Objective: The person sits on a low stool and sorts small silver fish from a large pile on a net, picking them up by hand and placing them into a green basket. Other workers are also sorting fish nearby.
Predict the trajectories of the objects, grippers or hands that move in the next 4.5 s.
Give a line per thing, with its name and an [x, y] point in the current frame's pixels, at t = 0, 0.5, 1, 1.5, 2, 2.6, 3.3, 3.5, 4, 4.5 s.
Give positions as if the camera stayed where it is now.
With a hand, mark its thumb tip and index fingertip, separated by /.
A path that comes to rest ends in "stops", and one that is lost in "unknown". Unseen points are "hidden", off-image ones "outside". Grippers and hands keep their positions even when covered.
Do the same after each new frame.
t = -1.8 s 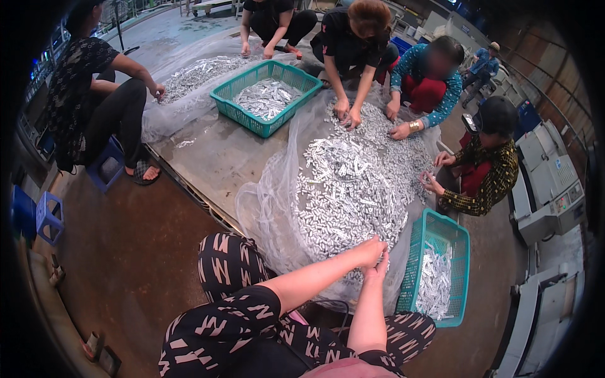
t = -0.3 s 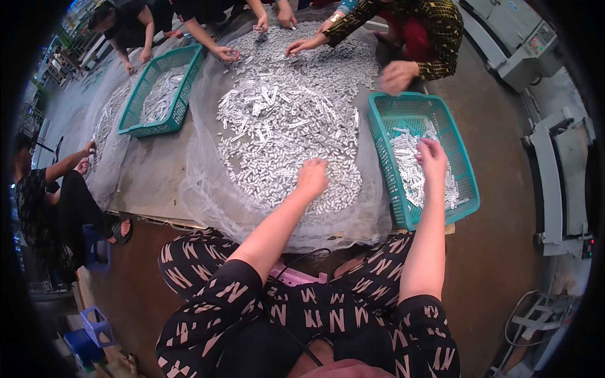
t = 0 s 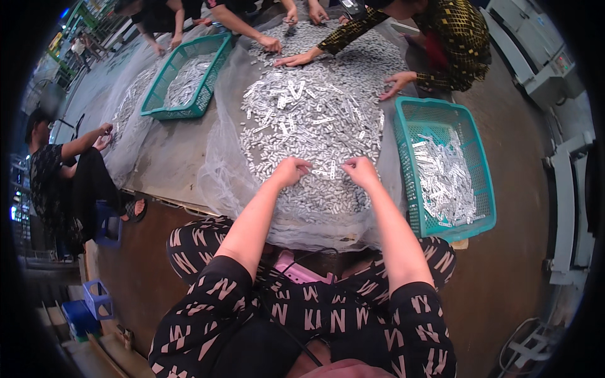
bunch of flat silver strips: [348, 166] [350, 166] [325, 172] [352, 166] [335, 189] [345, 184] [338, 191] [345, 187] [357, 180] [444, 195]
left hand: [301, 174]/[308, 164] [296, 169]/[296, 163] [269, 179]/[269, 175] [287, 192]/[282, 185] [296, 185]/[285, 180] [294, 177]/[283, 171] [294, 163]/[289, 162] [298, 166]/[291, 161] [283, 157]/[279, 157] [300, 175]/[289, 170]
right hand: [342, 167]/[347, 165] [350, 167]/[350, 166] [323, 178]/[325, 169] [343, 170]/[351, 168] [335, 196]/[335, 186] [339, 190]/[344, 182] [338, 195]/[344, 190] [343, 193]/[347, 188] [347, 180]/[356, 177] [447, 176]/[440, 186]

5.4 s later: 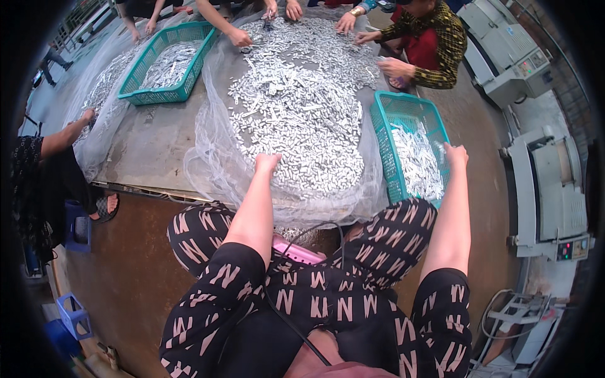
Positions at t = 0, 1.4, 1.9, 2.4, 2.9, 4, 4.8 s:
bunch of flat silver strips: hidden hidden hidden hidden hidden [331, 147] [317, 144]
left hand: [277, 155]/[271, 157] [314, 132]/[320, 127] [319, 63]/[319, 62] [316, 133]/[314, 126] [299, 98]/[289, 86] [295, 148]/[291, 137] [285, 154]/[282, 149]
right hand: [445, 144]/[452, 145] [350, 142]/[353, 148] [354, 146]/[357, 156] [354, 140]/[357, 147] [343, 137]/[353, 136] [325, 149]/[331, 150] [318, 150]/[319, 142]

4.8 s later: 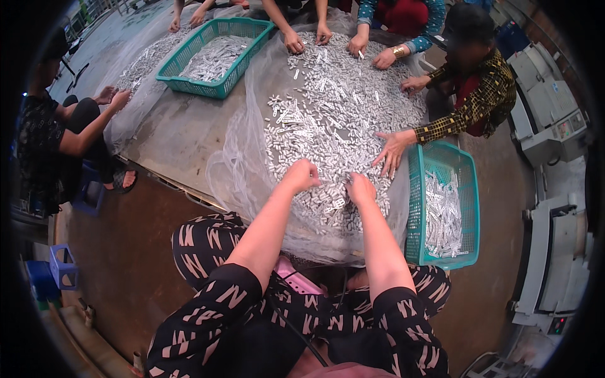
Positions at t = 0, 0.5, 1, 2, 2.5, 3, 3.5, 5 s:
bunch of flat silver strips: [349, 179] [338, 182] [370, 182] [354, 183] [377, 185] [368, 181] [378, 181] [358, 178]
left hand: [314, 182]/[312, 176] [307, 164]/[305, 158] [295, 140]/[294, 140] [299, 169]/[289, 165] [305, 171]/[294, 164] [283, 178]/[275, 168] [288, 176]/[278, 167] [298, 168]/[292, 163]
right hand: [348, 185]/[351, 177] [336, 187]/[338, 177] [378, 168]/[370, 170] [350, 187]/[358, 179] [374, 183]/[375, 179] [367, 180]/[376, 186] [372, 179]/[376, 179] [347, 177]/[347, 178]

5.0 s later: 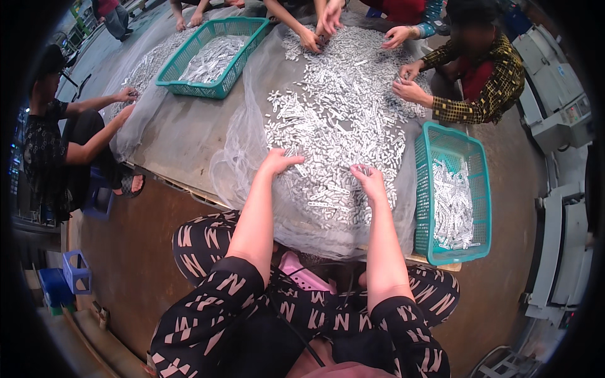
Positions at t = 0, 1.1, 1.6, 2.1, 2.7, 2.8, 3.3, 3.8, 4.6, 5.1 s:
bunch of flat silver strips: hidden hidden hidden [364, 187] [358, 188] [361, 189] [363, 184] [365, 189] [359, 187] [351, 184]
left hand: [301, 163]/[295, 158] [438, 170]/[435, 153] [356, 172]/[354, 168] [331, 187]/[330, 179] [324, 177]/[318, 171] [321, 172]/[316, 166] [318, 168]/[314, 164] [308, 149]/[305, 144] [302, 188]/[300, 177] [290, 176]/[287, 175]
right hand: [351, 170]/[352, 171] [480, 210]/[482, 221] [379, 187]/[381, 181] [361, 187]/[368, 184] [346, 187]/[361, 189] [346, 189]/[362, 188] [358, 183]/[362, 182] [356, 187]/[359, 189] [351, 188]/[360, 186] [342, 191]/[342, 186]

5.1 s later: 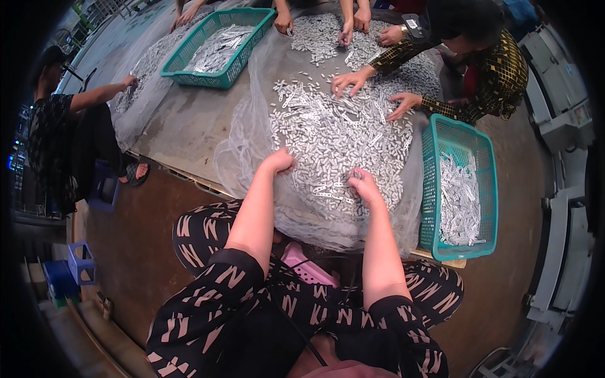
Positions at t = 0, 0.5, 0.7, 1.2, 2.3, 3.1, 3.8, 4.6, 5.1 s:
bunch of flat silver strips: [356, 175] [357, 177] [350, 186] [348, 201] [360, 201] [325, 198] [375, 173] [357, 188] [349, 186]
left hand: [296, 166]/[293, 165] [297, 177]/[282, 167] [297, 184]/[282, 171] [291, 192]/[290, 173] [304, 175]/[302, 161] [304, 169]/[304, 157] [296, 181]/[292, 161] [306, 172]/[297, 159] [319, 185]/[314, 172]
right hand: [347, 181]/[348, 177] [349, 181]/[354, 170] [345, 194]/[348, 184] [355, 201]/[348, 195] [355, 194]/[355, 191] [332, 201]/[329, 189] [365, 178]/[364, 176] [358, 192]/[357, 192] [346, 191]/[352, 182]

